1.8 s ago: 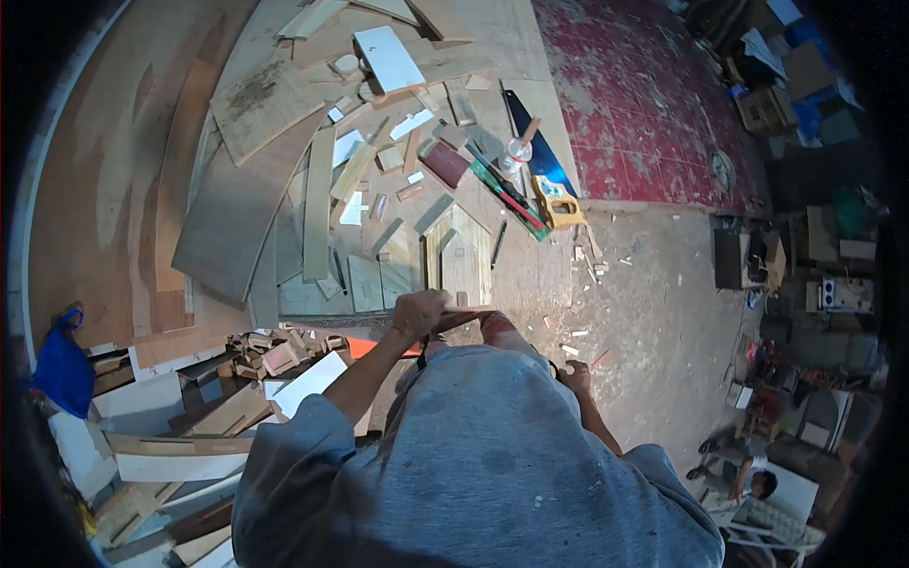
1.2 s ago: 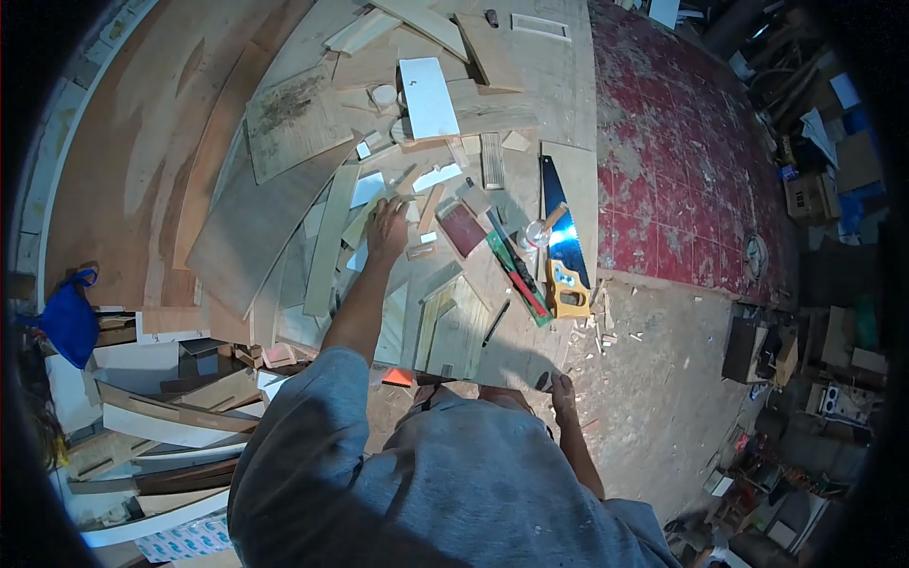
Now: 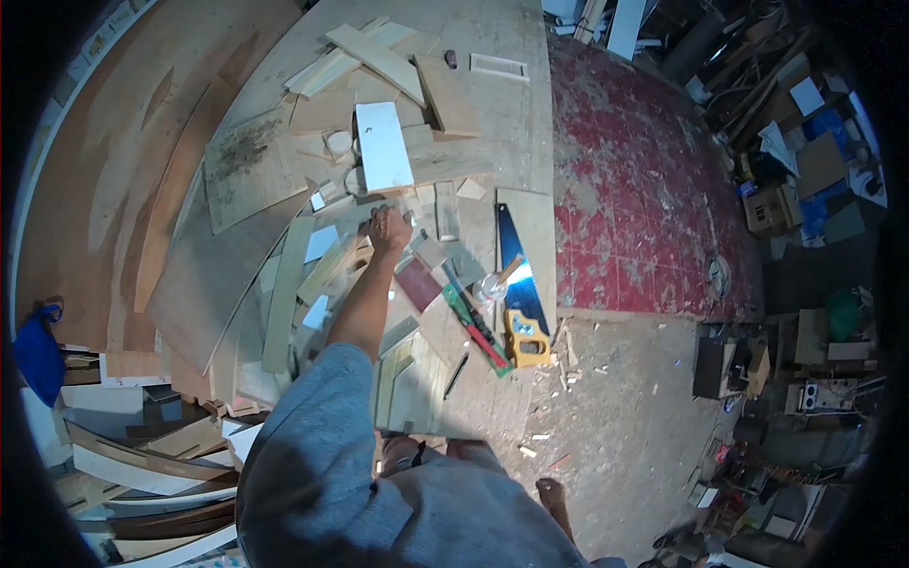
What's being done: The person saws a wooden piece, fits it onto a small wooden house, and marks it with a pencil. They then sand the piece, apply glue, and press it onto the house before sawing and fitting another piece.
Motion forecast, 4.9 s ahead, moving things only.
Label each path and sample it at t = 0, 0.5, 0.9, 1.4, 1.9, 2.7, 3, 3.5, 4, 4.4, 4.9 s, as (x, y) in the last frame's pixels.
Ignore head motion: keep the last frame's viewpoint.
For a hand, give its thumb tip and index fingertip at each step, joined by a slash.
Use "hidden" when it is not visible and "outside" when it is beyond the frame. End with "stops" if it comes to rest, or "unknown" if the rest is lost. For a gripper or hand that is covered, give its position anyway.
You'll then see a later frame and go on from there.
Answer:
thin pale wooden strip: (388, 219) (387, 209) (385, 200) (294, 270) (381, 412) (420, 416) stops
left hand: (411, 215)/(396, 215) (402, 210)/(396, 213) (374, 207)/(373, 207) (308, 288)/(308, 273) (349, 428)/(348, 408) (402, 421)/(402, 413) stops
right hand: (534, 482)/(538, 481) (553, 473)/(554, 472) (541, 469)/(545, 464) (500, 428)/(502, 411) (396, 437)/(404, 411) (444, 431)/(443, 422) (444, 428)/(443, 418) stops

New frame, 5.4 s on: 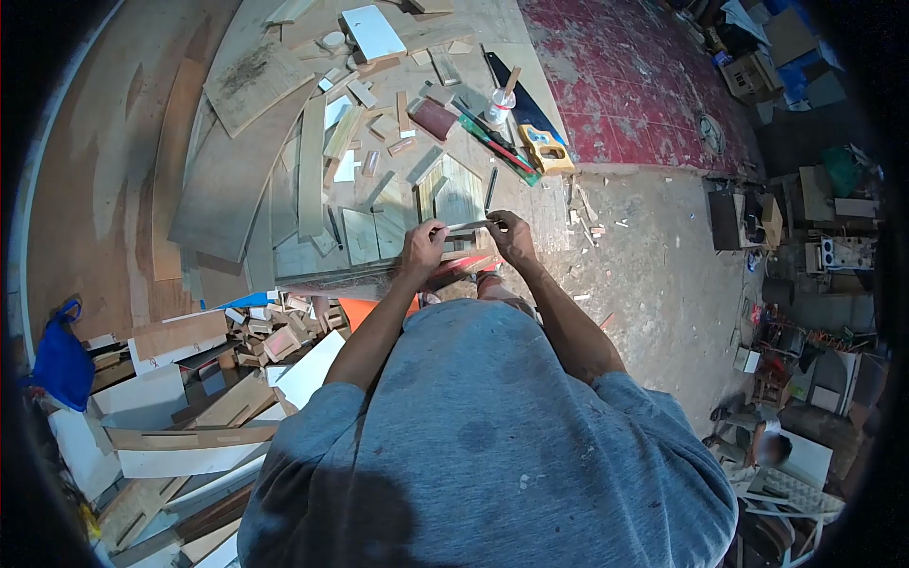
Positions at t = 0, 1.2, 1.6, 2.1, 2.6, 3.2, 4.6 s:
thin pale wooden strip: (467, 227) (467, 234) (467, 234) (473, 211) (481, 214) (479, 216) (467, 219)
left hand: (446, 229)/(442, 226) (447, 234)/(447, 229) (446, 234)/(444, 228) (450, 242)/(444, 230) (459, 252)/(459, 242) (458, 253)/(456, 246) (446, 219)/(443, 217)
right hand: (487, 224)/(489, 215) (488, 229)/(490, 223) (488, 232)/(490, 225) (499, 222)/(499, 219) (504, 225)/(506, 222) (505, 225)/(506, 221) (493, 218)/(493, 212)

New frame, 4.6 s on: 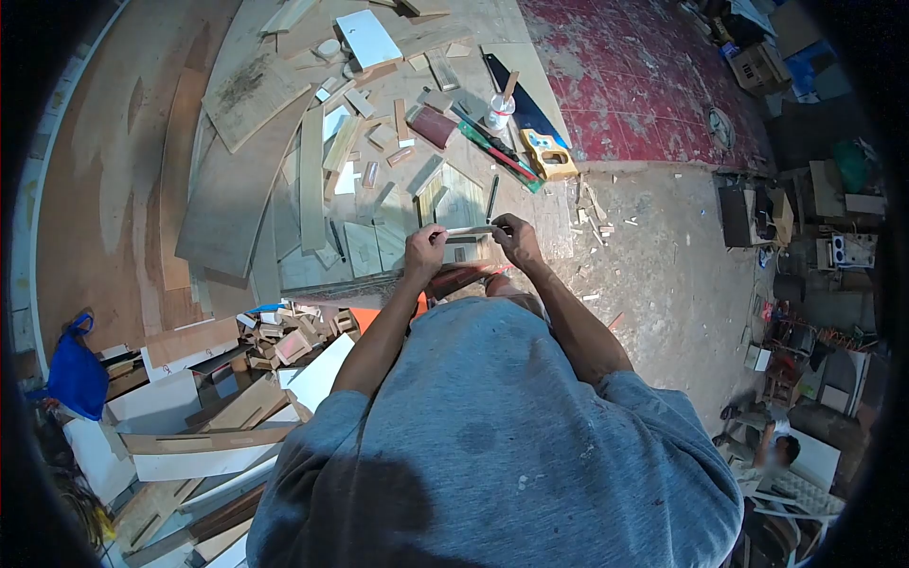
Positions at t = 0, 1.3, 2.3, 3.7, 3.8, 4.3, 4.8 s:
thin pale wooden strip: (467, 231) (463, 241) (458, 247) (461, 286) (468, 286) (462, 275) (458, 267)
left hand: (445, 232)/(443, 230) (442, 242)/(440, 239) (431, 249)/(434, 247) (451, 268)/(455, 265) (457, 280)/(461, 276) (449, 277)/(449, 271) (443, 270)/(440, 266)
right hand: (493, 229)/(494, 223) (487, 239)/(490, 234) (484, 243)/(485, 239) (468, 303)/(466, 294) (465, 295)/(464, 291) (483, 271)/(485, 267) (482, 262)/(480, 259)

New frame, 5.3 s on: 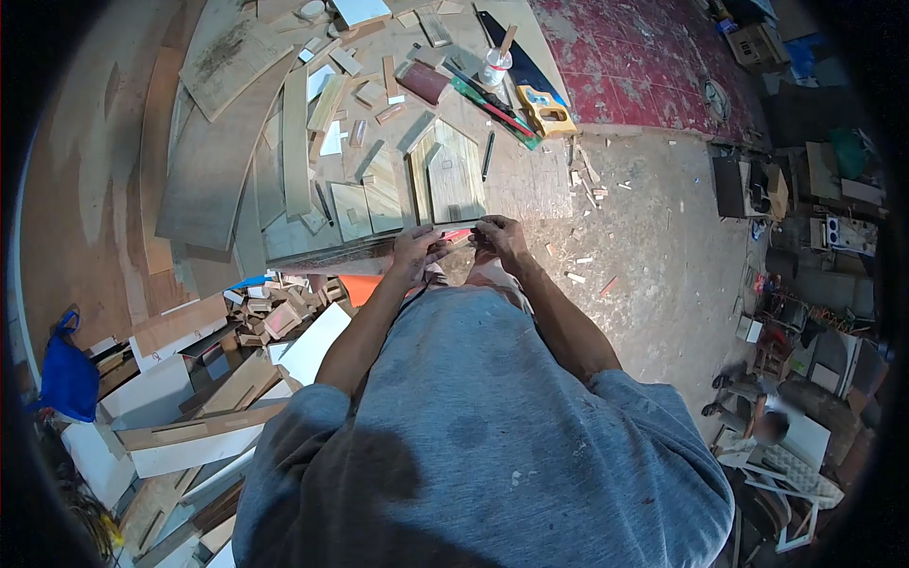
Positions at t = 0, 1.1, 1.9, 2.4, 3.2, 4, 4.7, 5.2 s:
thin pale wooden strip: (454, 226) (457, 228) (459, 225) (461, 223) (455, 226) (456, 226) (462, 226) (516, 243)
left hand: (437, 228)/(438, 229) (450, 236)/(441, 203) (443, 232)/(443, 209) (442, 222)/(442, 205) (440, 225)/(441, 208) (441, 228)/(444, 207) (444, 235)/(440, 197) (443, 196)/(443, 159)
right hand: (480, 224)/(477, 221) (476, 216)/(476, 220) (475, 221)/(476, 223) (479, 226)/(479, 203) (479, 228)/(470, 213) (481, 230)/(468, 211) (495, 246)/(491, 239) (535, 250)/(535, 246)

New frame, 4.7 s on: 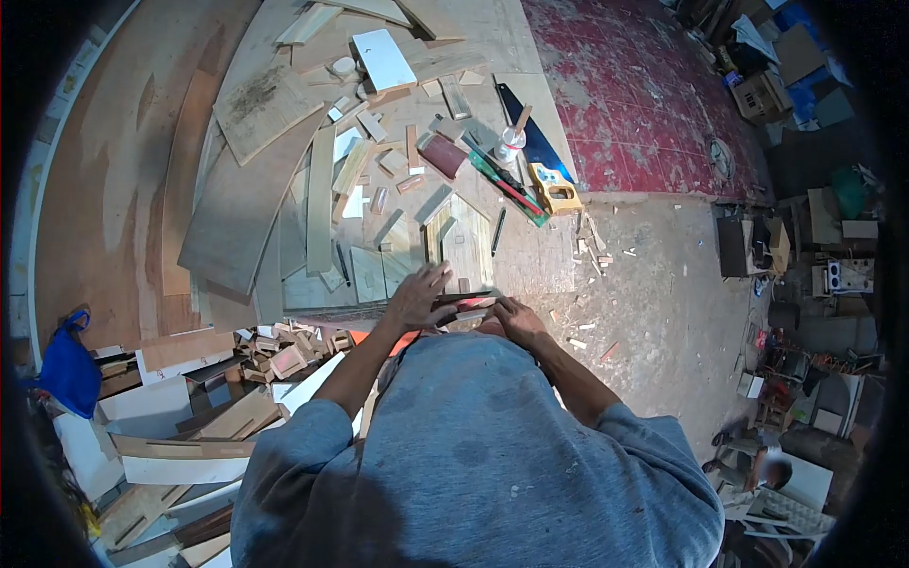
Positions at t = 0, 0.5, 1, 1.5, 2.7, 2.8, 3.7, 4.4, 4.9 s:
thin pale wooden strip: (470, 298) (518, 317) (528, 319) (531, 317) (534, 319) (532, 318) (514, 291) (482, 288) (485, 281)
left hand: (453, 308)/(451, 272) (454, 270)/(456, 236) (463, 257)/(447, 222) (471, 251)/(450, 219) (449, 254)/(431, 227) (456, 262)/(442, 232) (451, 276)/(443, 269) (475, 291)/(467, 281) (466, 289)/(463, 281)
right hand: (499, 318)/(496, 311) (536, 324)/(536, 320) (545, 329)/(546, 326) (547, 327)/(552, 326) (549, 328)/(553, 328) (547, 327)/(552, 326) (528, 305)/(531, 302) (504, 291)/(497, 276) (506, 277)/(502, 270)

